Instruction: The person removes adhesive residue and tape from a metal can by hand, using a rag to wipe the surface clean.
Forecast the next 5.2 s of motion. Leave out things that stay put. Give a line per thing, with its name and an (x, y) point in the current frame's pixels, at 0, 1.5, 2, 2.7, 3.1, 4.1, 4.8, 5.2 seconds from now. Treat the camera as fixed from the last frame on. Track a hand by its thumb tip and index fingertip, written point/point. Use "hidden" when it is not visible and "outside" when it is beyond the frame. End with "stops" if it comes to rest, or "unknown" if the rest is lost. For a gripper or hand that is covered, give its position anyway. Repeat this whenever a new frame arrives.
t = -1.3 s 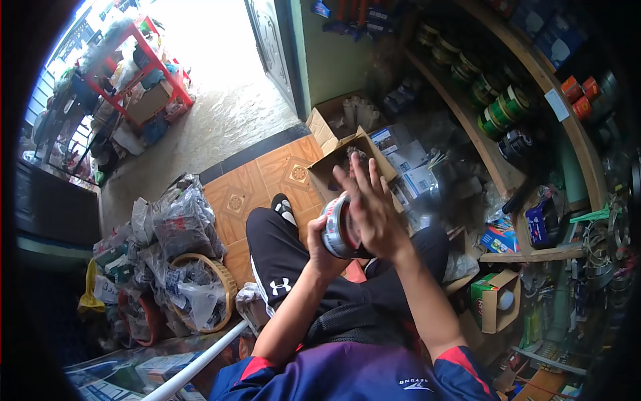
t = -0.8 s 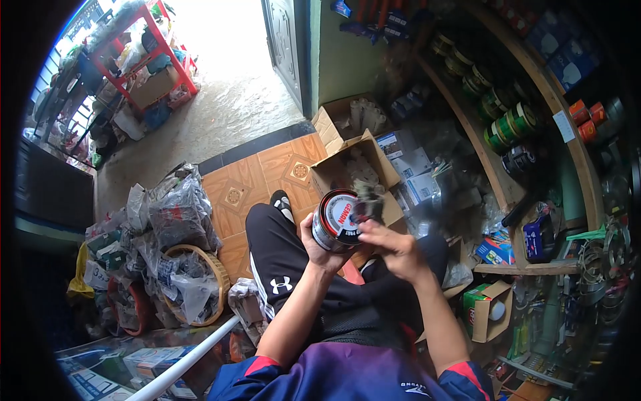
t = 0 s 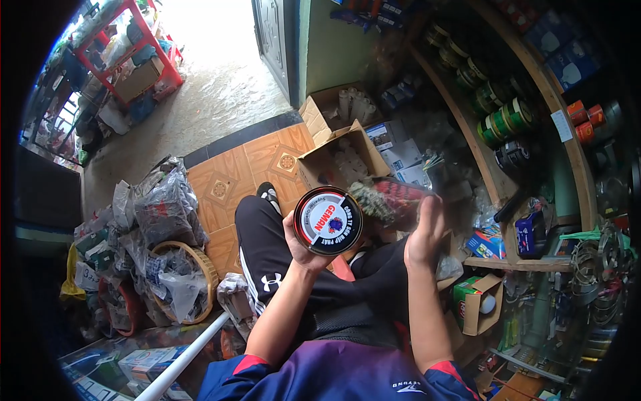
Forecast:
round metal can with GEMAN label: (327, 221) (336, 227) (336, 227) (335, 224) (329, 205) (303, 162) (309, 173) (309, 173)
dark red-green patterned rag: (389, 200) (379, 217) (373, 217) (373, 221) (370, 200) (335, 189) (347, 195) (351, 218)
left hand: (290, 211)/(331, 197) (302, 212)/(336, 191) (303, 212)/(336, 193) (304, 211)/(334, 192) (295, 190)/(328, 168) (266, 148)/(301, 122) (272, 161)/(307, 133) (273, 163)/(306, 134)
right hand: (429, 200)/(421, 189) (366, 214)/(371, 210) (363, 215)/(366, 206) (366, 220)/(366, 211) (360, 197)/(362, 188) (336, 165)/(342, 161) (347, 165)/(352, 160) (346, 177)/(352, 173)

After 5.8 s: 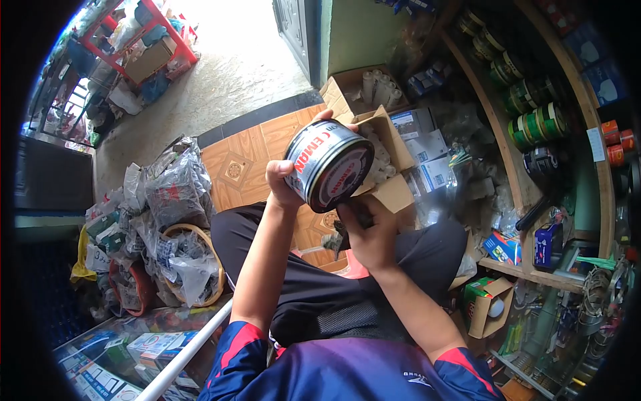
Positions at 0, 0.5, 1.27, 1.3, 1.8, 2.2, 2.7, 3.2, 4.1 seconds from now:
round metal can with GEMAN label: (327, 165) (322, 165) (328, 186) (331, 190) (339, 203) (342, 210) (329, 207) (325, 207) (318, 206)
dark red-green patterned rag: (348, 226) (352, 233) (374, 203) (377, 198) (368, 178) (361, 184) (342, 197) (340, 187) (328, 226)
left hand: (286, 163)/(330, 109) (280, 162)/(318, 113) (286, 174)/(330, 140) (288, 175)/(333, 142) (306, 176)/(347, 165) (313, 182)/(347, 177) (301, 179)/(339, 171) (299, 183)/(332, 177) (294, 182)/(329, 184)
right hand: (341, 208)/(346, 207) (354, 195)/(353, 194) (371, 179)/(376, 172) (372, 175)/(376, 167) (366, 177)/(364, 171) (368, 185)/(361, 180) (348, 196)/(339, 188) (352, 192)/(341, 179) (321, 225)/(319, 211)

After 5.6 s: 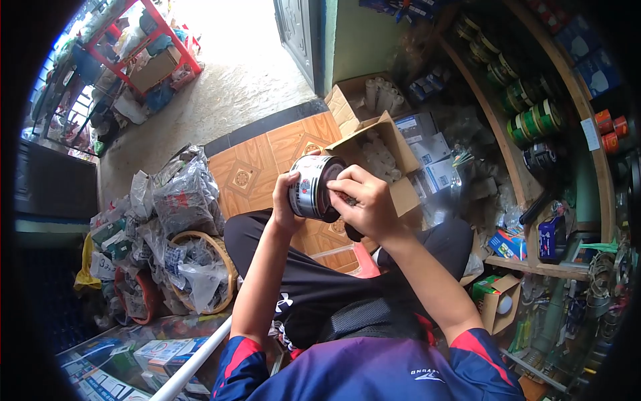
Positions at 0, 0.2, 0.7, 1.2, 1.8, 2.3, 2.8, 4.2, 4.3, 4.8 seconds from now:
round metal can with GEMAN label: (317, 187) (311, 186) (314, 191) (324, 202) (330, 207) (334, 205) (333, 201) (322, 197) (322, 196) (311, 195)
dark red-green patterned rag: (352, 223) (354, 188) (366, 226) (369, 231) (354, 240) (349, 246) (350, 243) (365, 210) (360, 212) (349, 213)
left hand: (292, 169)/(318, 153) (283, 171)/(310, 150) (277, 178)/(312, 154) (278, 183)/(324, 162) (288, 188)/(341, 165) (295, 193)/(335, 166) (296, 196)/(326, 165) (273, 190)/(316, 155) (272, 189)/(317, 153) (272, 190)/(302, 155)
right hand: (333, 194)/(332, 185) (333, 225)/(337, 224) (352, 214)/(353, 206) (350, 227)/(352, 214) (341, 239)/(337, 226) (333, 243)/(334, 237) (333, 235)/(333, 229) (352, 243)/(345, 227) (341, 245)/(335, 230) (356, 226)/(348, 217)

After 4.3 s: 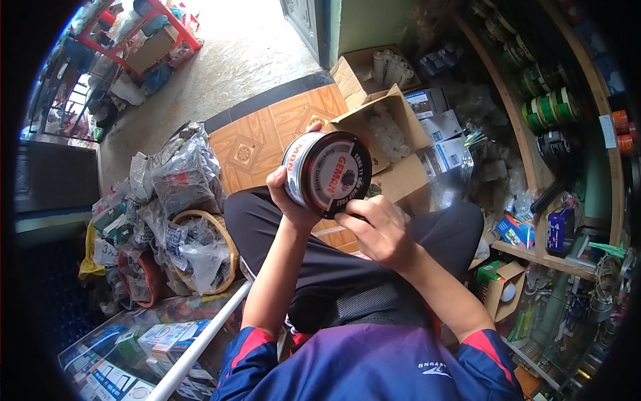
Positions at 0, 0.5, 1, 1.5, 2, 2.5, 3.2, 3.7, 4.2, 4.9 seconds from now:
round metal can with GEMAN label: (327, 174) (315, 173) (302, 170) (311, 171) (315, 173) (314, 176) (313, 175) (319, 177) (319, 176) (297, 184)
dark red-green patterned rag: (371, 193) (357, 193) (340, 212) (374, 193) (377, 195) (365, 209) (350, 228) (353, 229) (368, 210) (347, 185)
left hand: (270, 167)/(321, 126) (271, 168)/(305, 128) (247, 167)/(287, 139) (257, 168)/(292, 141) (269, 169)/(304, 134) (272, 171)/(303, 140) (277, 181)/(295, 131) (285, 184)/(302, 131) (283, 182)/(304, 132) (260, 181)/(283, 146)
right hand: (348, 229)/(342, 214) (364, 208)/(356, 199) (354, 217)/(355, 206) (332, 220)/(331, 210) (331, 219)/(325, 209) (343, 214)/(341, 204) (343, 217)/(343, 210) (348, 212)/(348, 208) (351, 207)/(353, 203) (333, 177)/(336, 171)

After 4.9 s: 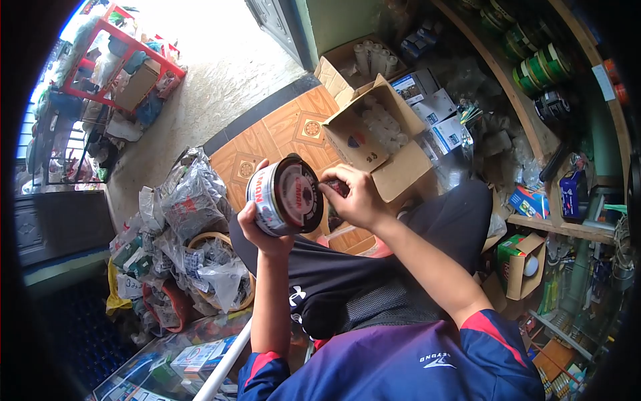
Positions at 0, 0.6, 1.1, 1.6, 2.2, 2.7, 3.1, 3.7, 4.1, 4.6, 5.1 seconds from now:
round metal can with GEMAN label: (285, 198) (293, 193) (302, 197) (311, 203) (312, 208) (322, 213) (328, 214) (330, 214) (331, 213) (324, 208) (313, 200)
dark red-green patterned rag: (337, 190) (350, 192) (348, 198) (354, 201) (354, 194) (348, 179) (358, 188) (349, 183) (348, 182) (391, 181) (338, 234)
left hand: (247, 203)/(267, 163) (256, 195)/(276, 161) (261, 192)/(289, 165) (270, 193)/(296, 178) (271, 193)/(302, 180) (281, 192)/(314, 181) (289, 195)/(319, 185) (294, 195)/(327, 185) (295, 194)/(326, 186) (285, 192)/(315, 179) (282, 193)/(308, 173)
right hand: (321, 184)/(323, 178) (329, 211)/(331, 206) (337, 192)/(339, 186) (336, 179)/(338, 174) (346, 194)/(347, 188) (335, 179)/(337, 172) (352, 188)/(353, 182) (344, 185)/(344, 180) (339, 182)/(340, 177) (355, 199)/(355, 193) (324, 208)/(328, 203)

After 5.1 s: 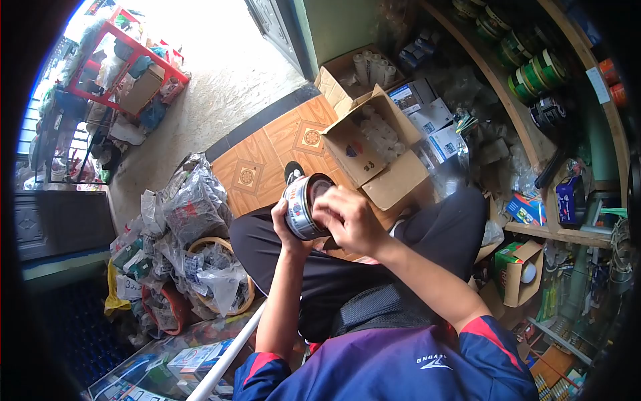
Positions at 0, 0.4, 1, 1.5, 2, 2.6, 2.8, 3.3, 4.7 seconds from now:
round metal can with GEMAN label: (309, 207) (314, 204) (297, 209) (302, 195) (302, 189) (296, 204) (297, 205) (295, 209) (297, 200)
dark red-green patterned rag: (330, 239) (356, 191) (353, 209) (307, 210) (307, 204) (368, 190) (383, 187) (298, 182) (301, 180)
left hand: (279, 199)/(304, 180) (273, 197)/(303, 173) (256, 205)/(286, 187) (264, 210)/(289, 193) (261, 206)/(286, 192) (258, 203)/(288, 182) (258, 203)/(286, 183) (262, 202)/(288, 182) (269, 198)/(294, 174)
right hand: (318, 214)/(321, 209) (345, 185)/(346, 183) (361, 188)/(359, 183) (278, 265)/(274, 244) (296, 250)/(274, 229) (370, 192)/(373, 186) (404, 155)/(401, 164) (298, 221)/(294, 188) (292, 225)/(283, 195)

